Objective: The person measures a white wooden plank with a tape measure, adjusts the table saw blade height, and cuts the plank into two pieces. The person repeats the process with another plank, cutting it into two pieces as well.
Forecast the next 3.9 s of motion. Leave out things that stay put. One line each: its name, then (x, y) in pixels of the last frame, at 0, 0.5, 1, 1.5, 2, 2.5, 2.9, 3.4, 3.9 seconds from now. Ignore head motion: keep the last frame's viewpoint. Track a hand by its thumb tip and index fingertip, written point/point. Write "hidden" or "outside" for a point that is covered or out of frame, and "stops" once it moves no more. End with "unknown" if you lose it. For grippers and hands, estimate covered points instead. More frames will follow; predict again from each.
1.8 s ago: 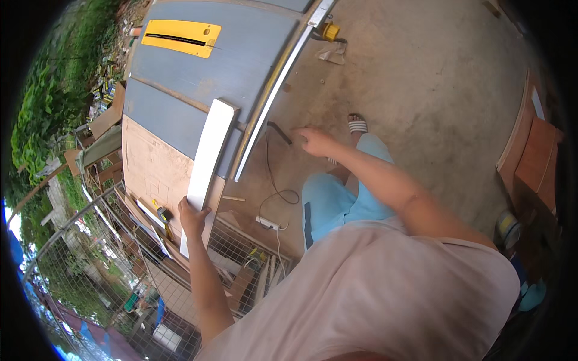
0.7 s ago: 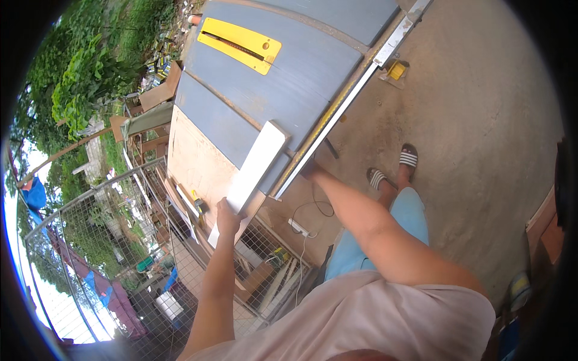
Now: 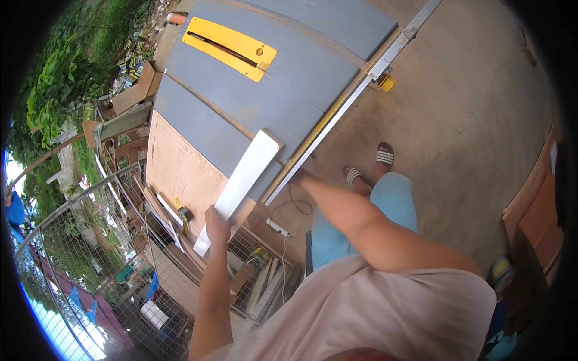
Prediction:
long white plywood plank: (238, 186) (253, 181) (249, 141) (240, 123) (228, 133) (231, 140) (257, 136) (249, 132) (238, 114)
yellow pencil: (229, 215) (229, 215) (229, 215) (229, 215) (229, 215) (229, 215) (217, 236) (209, 235) (201, 233)
left hand: (232, 221)/(215, 207) (247, 209)/(226, 195) (260, 161)/(233, 146) (249, 150)/(225, 134) (227, 156)/(208, 146) (223, 208)/(203, 207) (218, 239)/(218, 241) (197, 222)/(188, 219) (224, 183)/(203, 163)
right hand: (272, 169)/(270, 161) (342, 167)/(336, 154) (332, 56)/(291, 37) (303, 38)/(272, 27) (310, 34)/(277, 22) (320, 27)/(287, 17) (318, 26)/(284, 16) (313, 32)/(276, 18) (304, 36)/(271, 22)

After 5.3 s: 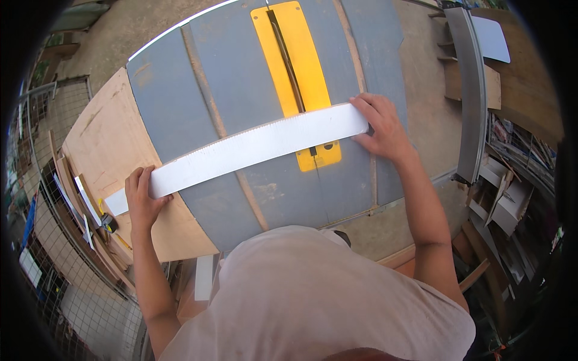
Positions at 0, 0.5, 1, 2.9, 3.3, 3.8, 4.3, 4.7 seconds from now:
long white plywood plank: (237, 152) (231, 152) (227, 147) (219, 129) (219, 128) (218, 123) (213, 118) (213, 118)
left hand: (168, 200)/(151, 167) (197, 186)/(178, 151) (205, 177)/(187, 142) (198, 162)/(179, 126) (196, 160)/(178, 124) (194, 159)/(177, 123) (192, 155)/(173, 118) (190, 153)/(172, 118)
right hand: (357, 135)/(354, 101) (353, 133)/(348, 98) (350, 126)/(345, 93) (346, 107)/(339, 73) (346, 106)/(340, 71) (345, 102)/(339, 68) (343, 97)/(336, 63) (343, 94)/(334, 61)

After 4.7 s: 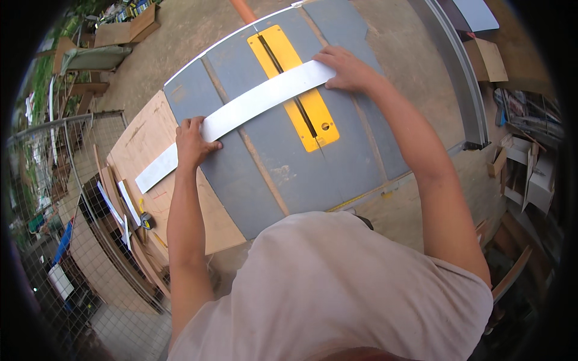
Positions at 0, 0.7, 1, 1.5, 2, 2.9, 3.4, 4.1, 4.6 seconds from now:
long white plywood plank: (233, 114) (229, 106) (227, 105) (221, 98) (214, 86) (201, 98) (215, 137) (224, 181) (232, 181)
left hand: (218, 146)/(202, 119) (215, 138)/(200, 112) (214, 136)/(199, 110) (211, 129)/(195, 104) (204, 116)/(190, 91) (173, 141)/(183, 115) (188, 187)/(177, 137) (172, 171)/(150, 202) (192, 186)/(170, 188)
right hand: (331, 81)/(316, 58) (328, 74)/(313, 51) (327, 73)/(312, 49) (319, 64)/(304, 39) (313, 52)/(298, 30) (343, 15)/(336, 16) (385, 82)/(365, 36) (415, 117)/(426, 144) (403, 130)/(415, 129)

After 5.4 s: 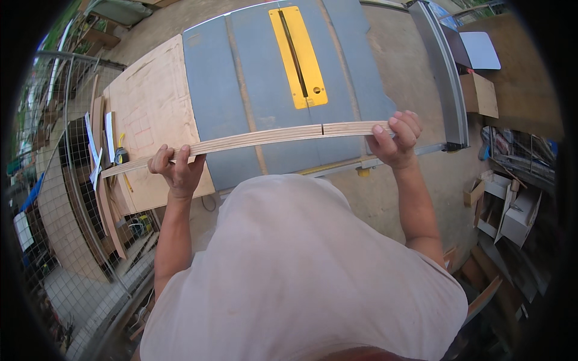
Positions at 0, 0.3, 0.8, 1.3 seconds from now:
long white plywood plank: (248, 139) (234, 150) (208, 170) (203, 158)
left hand: (204, 146)/(187, 147) (204, 163)/(199, 145) (191, 186)/(188, 162) (203, 172)/(188, 149)
right hand: (373, 124)/(373, 130) (362, 136)/(363, 120) (301, 160)/(294, 136) (296, 201)/(297, 193)

